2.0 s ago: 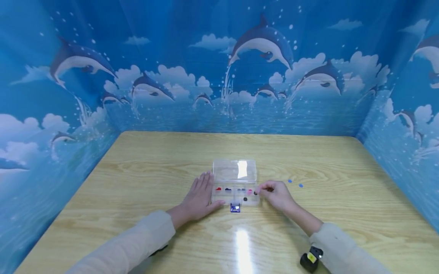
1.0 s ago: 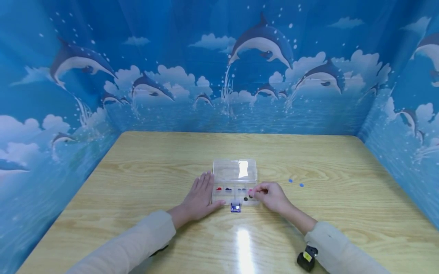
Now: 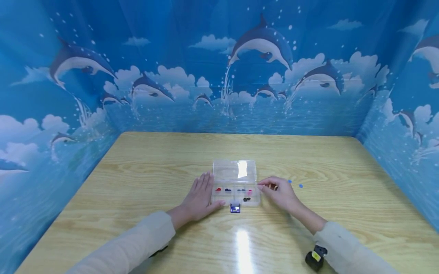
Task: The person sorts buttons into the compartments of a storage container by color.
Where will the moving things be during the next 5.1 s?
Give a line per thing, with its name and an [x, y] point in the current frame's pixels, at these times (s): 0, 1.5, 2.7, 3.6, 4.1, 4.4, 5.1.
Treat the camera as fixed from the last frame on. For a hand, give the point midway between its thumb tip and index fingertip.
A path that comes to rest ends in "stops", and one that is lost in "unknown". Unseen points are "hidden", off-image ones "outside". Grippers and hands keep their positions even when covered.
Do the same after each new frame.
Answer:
right hand: [259, 187] [280, 180] [289, 179] stops

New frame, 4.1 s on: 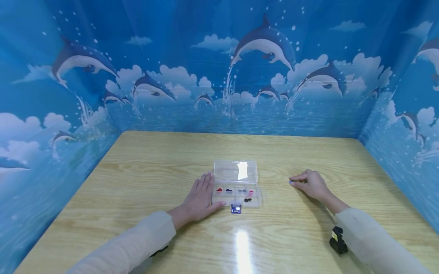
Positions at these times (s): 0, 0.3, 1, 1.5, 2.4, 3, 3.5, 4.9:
blue button: [291, 183] [291, 183] hidden hidden [289, 180] [285, 181] [280, 182] [259, 186]
right hand: [290, 180] [290, 181] [291, 181] [291, 182] [291, 178] [287, 180] [282, 182] [261, 186]

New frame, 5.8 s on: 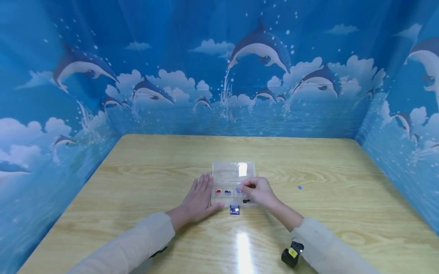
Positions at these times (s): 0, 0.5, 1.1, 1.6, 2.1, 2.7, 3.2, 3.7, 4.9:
blue button: [237, 189] [226, 193] [224, 197] [222, 201] stops
right hand: [238, 189] [226, 194] [224, 197] [224, 197] [233, 188] [248, 188] [255, 188] [261, 187] [279, 187]

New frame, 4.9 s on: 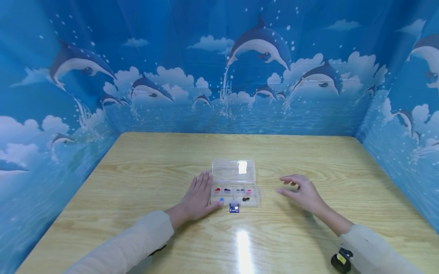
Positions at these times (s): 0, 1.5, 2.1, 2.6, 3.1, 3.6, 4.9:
right hand: [279, 185] [295, 182] [298, 182] [297, 183] [299, 184] stops

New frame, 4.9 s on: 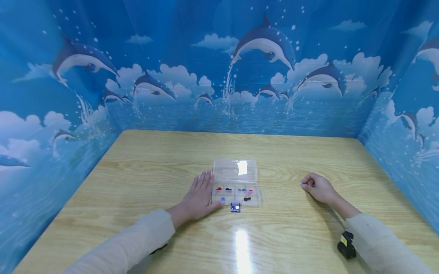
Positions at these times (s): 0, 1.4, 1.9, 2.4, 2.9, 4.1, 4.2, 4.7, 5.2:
blue button: hidden [299, 184] [296, 184] [293, 184] [288, 186] [273, 185] [271, 185] [263, 184] [254, 184]
right hand: [302, 184] [301, 183] [298, 184] [295, 185] [289, 185] [274, 184] [273, 184] [264, 184] [255, 184]

